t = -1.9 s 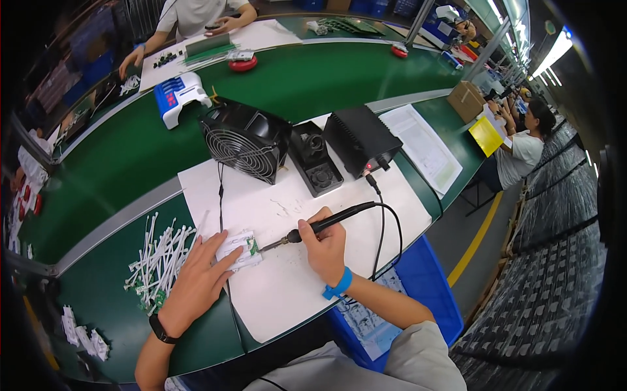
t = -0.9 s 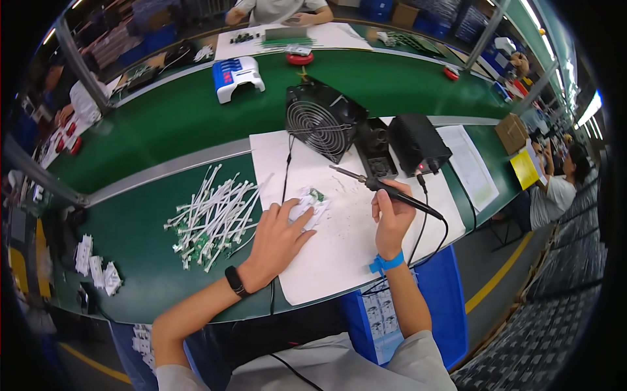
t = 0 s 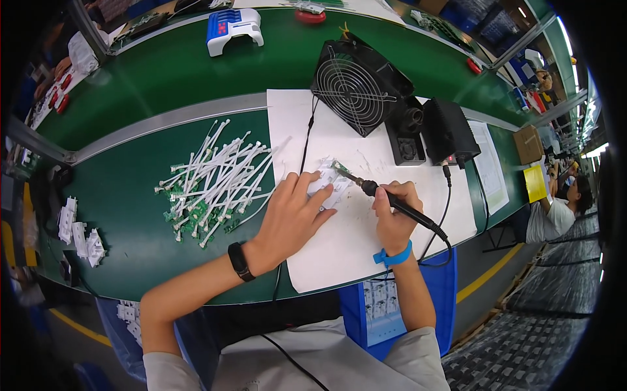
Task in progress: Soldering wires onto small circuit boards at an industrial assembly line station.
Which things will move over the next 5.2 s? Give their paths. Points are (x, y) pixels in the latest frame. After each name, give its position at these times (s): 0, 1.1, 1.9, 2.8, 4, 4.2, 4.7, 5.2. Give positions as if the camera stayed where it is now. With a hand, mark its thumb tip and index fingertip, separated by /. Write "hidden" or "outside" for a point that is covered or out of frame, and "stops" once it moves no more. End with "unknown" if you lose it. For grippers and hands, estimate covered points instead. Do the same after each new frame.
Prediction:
black soldering iron: (390, 198) (410, 204) (401, 208) (456, 183) (427, 122) (433, 126) (429, 121) (429, 121)
white plastic housing with wired circuit board: (330, 182) (332, 183) (330, 184) (329, 183) (323, 178) (328, 178) (310, 161) (154, 73)
left hand: (327, 211)/(329, 187) (328, 212)/(329, 188) (329, 212)/(329, 189) (327, 212)/(328, 189) (325, 208)/(325, 189) (328, 210)/(328, 189) (304, 192)/(306, 168) (164, 118)/(136, 100)
right hand: (374, 189)/(382, 192) (398, 192)/(405, 195) (385, 196)/(392, 197) (454, 170)/(454, 176) (417, 127)/(425, 126) (431, 121)/(431, 123) (406, 156)/(406, 151) (400, 155)/(396, 152)

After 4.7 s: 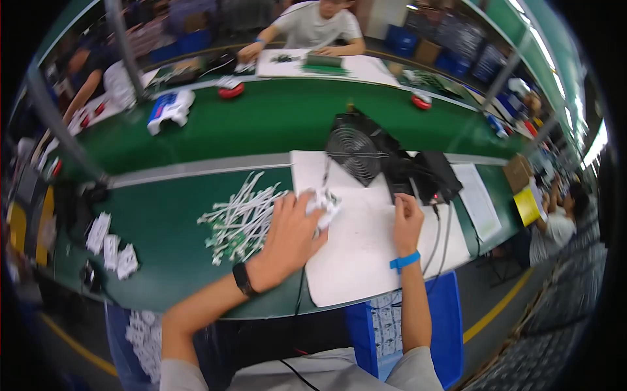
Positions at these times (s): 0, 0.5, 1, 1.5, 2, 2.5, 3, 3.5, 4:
white plastic housing with wired circuit board: (322, 207) (115, 130) stops
white plastic housing: (126, 261) (126, 261) (126, 261) (126, 259) (144, 264) (162, 268) (176, 244) (211, 211) (260, 182)
small green circuit board with white wire: hidden hidden hidden hidden (212, 208) (209, 202) (187, 241) (220, 206) (264, 176)
left hand: (319, 227)/(321, 208) (200, 165)/(177, 145) (147, 275)/(125, 240) (160, 270)/(156, 238) (153, 283)/(144, 256) (163, 286)/(156, 253) (195, 250)/(171, 222) (220, 216)/(203, 191) (272, 191)/(252, 161)
right hand: (398, 198)/(398, 195) (392, 197)/(389, 196) (266, 228)/(260, 213) (218, 226)/(217, 218) (214, 212)/(215, 203) (209, 212)/(212, 198) (190, 249)/(199, 240) (220, 214)/(231, 211) (268, 180)/(274, 176)

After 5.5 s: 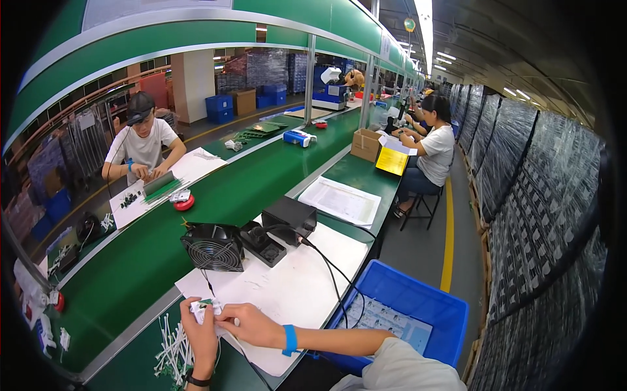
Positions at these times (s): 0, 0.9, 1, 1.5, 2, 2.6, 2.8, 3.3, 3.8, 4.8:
black soldering iron: (274, 228) (275, 230) (276, 229) (276, 230) (283, 227) (290, 239) (288, 240) (278, 241) (287, 243) (299, 249)
white plastic housing: (204, 311) (250, 310) (251, 310) (254, 307) (255, 306) (252, 304) (253, 305) stops
small green circuit board with white wire: (207, 305) (254, 307) stops
left hand: (210, 307)/(199, 298) (254, 312)/(239, 298) (255, 313)/(239, 298) (254, 309)/(248, 297) (253, 310)/(250, 296) (249, 305)/(246, 296) (250, 309)/(251, 302) (252, 314)/(252, 305) (258, 325)/(252, 304) (260, 325)/(252, 303)
right hand: (220, 322)/(219, 319) (260, 242)/(274, 231) (261, 238)/(271, 228) (260, 230)/(266, 229) (268, 225)/(272, 227) (272, 234)/(276, 233) (270, 235)/(274, 233) (263, 238)/(267, 236) (273, 237)/(277, 236) (281, 244)/(285, 240)

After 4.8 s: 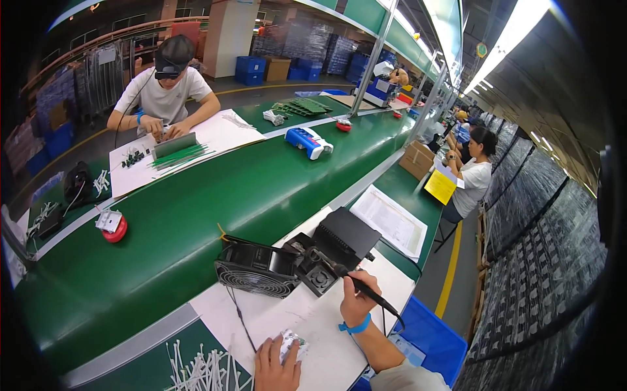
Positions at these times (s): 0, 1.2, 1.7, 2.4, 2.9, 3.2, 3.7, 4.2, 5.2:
black soldering iron: (357, 282) (381, 284) (339, 311) (331, 315) (332, 314) (344, 320) (343, 326) (340, 327) (345, 328)
white plastic housing: (292, 347) (284, 332) (281, 336) (281, 337) (281, 338) (278, 341) (271, 345) (273, 345) (294, 335)
small green circuit board with white wire: (297, 341) (290, 327) (284, 331) (286, 332) (287, 333) (285, 336) (282, 339) (283, 339) (294, 320)
left hand: (297, 363)/(293, 341) (287, 347)/(286, 330) (282, 353)/(280, 335) unknown
right hand: (342, 277)/(349, 274) (370, 273)/(371, 272) (339, 296)/(339, 302) (328, 303)/(328, 308) (330, 302)/(330, 306) (343, 309)/(342, 312) (331, 322)/(335, 322) (328, 323)/(332, 323) (336, 319)/(344, 322)

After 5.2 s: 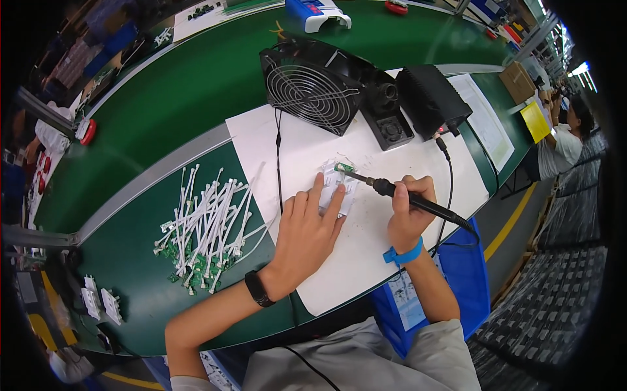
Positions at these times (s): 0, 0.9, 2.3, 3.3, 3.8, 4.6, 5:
black soldering iron: (404, 195) (408, 193) (458, 172) (407, 95) (403, 105) stops
white plastic housing: (337, 189) (335, 190) (335, 189) (340, 190) (232, 166) (32, 282) (32, 282)
white plastic housing: (112, 306) (112, 306) (112, 306) (112, 306) (112, 306) (110, 303) (133, 321)
left hand: (338, 220)/(339, 188) (338, 219)/(343, 187) (338, 218)/(341, 187) (346, 216)/(345, 189) (249, 183)/(228, 141) (120, 298)/(102, 284) (157, 315)/(123, 291)
right hand: (395, 182)/(404, 191) (409, 180)/(409, 187) (465, 157)/(458, 165) (393, 87)/(397, 87) (396, 134)/(408, 126) (222, 257)/(214, 246) (216, 263)/(207, 258)

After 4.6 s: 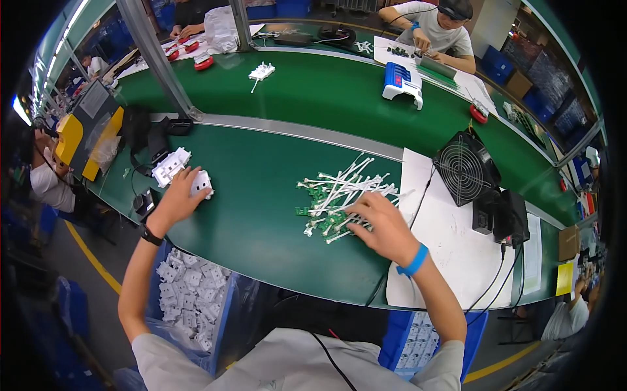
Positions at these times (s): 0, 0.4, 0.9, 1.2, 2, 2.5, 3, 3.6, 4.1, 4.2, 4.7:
white plastic housing: (201, 184) (228, 213) (258, 191) (287, 228) (299, 257) (307, 256) (316, 248) (331, 244) (327, 264) (325, 261) (332, 205)
small green circuit board with white wire: hidden (341, 221) (358, 190) (320, 219) (314, 224) (327, 229) (336, 226) (346, 229) (350, 248) (349, 245) hidden
left hand: (204, 190)/(195, 166) (238, 229)/(228, 187) (274, 197)/(271, 180) (279, 188)/(328, 211) (303, 213)/(332, 253) (314, 219)/(333, 261) (320, 213)/(343, 255) (337, 211)/(361, 253) (343, 229)/(356, 268) (343, 235)/(345, 258) (348, 207)/(338, 197)
right hand: (361, 224)/(363, 213) (341, 227)/(341, 219) (358, 193)/(364, 190) (325, 227)/(330, 217) (319, 240)/(322, 231) (334, 238)/(336, 235) (341, 231)/(341, 234) (351, 227)/(352, 230) (353, 247)/(352, 244) (355, 243)/(354, 239) (366, 212)/(366, 204)

